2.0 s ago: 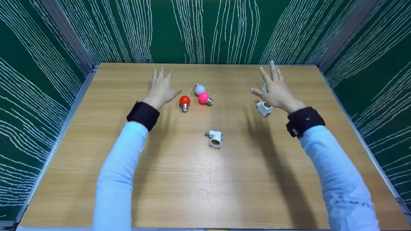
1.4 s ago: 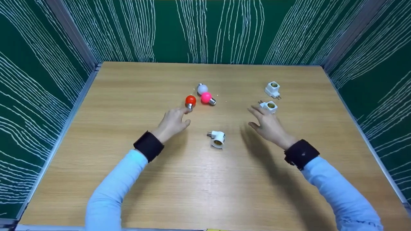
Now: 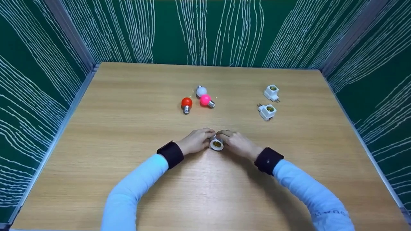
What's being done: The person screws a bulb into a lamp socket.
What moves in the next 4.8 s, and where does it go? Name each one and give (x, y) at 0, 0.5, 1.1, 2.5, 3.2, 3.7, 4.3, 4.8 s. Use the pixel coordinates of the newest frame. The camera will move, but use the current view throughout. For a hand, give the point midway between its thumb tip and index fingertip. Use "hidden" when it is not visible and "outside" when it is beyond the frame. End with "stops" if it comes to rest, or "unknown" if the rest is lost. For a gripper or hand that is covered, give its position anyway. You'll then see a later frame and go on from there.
white plug-in lamp socket: (216, 144) (218, 139) (219, 133) (218, 141) (217, 130) (217, 133) (220, 129) (217, 130)
left hand: (221, 137) (223, 137) (224, 131) (227, 138) (228, 127) stops
right hand: (227, 139) (226, 140) (228, 135) (226, 136) (229, 127) stops

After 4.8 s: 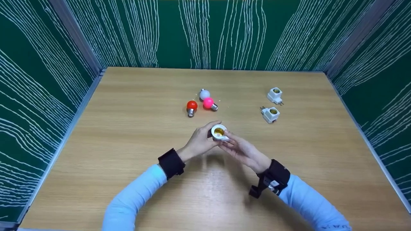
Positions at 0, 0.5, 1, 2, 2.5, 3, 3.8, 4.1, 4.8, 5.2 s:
white plug-in lamp socket: (219, 133) (217, 135) (219, 135) (225, 129) (226, 128) (228, 128) (227, 129) stops
red light bulb: (192, 107) (192, 107) (192, 107) (192, 107) (192, 107) (193, 107) (194, 103) (199, 95) (222, 104) (224, 112)
left hand: (229, 131) (228, 134) (230, 134) (204, 105) (197, 95) (201, 98) (204, 100) (208, 93) (232, 104) (235, 110)
right hand: (232, 132) (233, 137) (233, 137) (237, 130) (240, 129) (242, 129) (240, 130) (240, 129) (238, 126) (237, 126)

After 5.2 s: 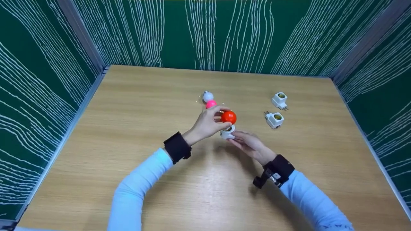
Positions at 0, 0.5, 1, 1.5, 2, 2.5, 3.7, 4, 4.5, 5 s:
red light bulb: (229, 118) (228, 121) (226, 121) (225, 117) (225, 118) (224, 120) stops

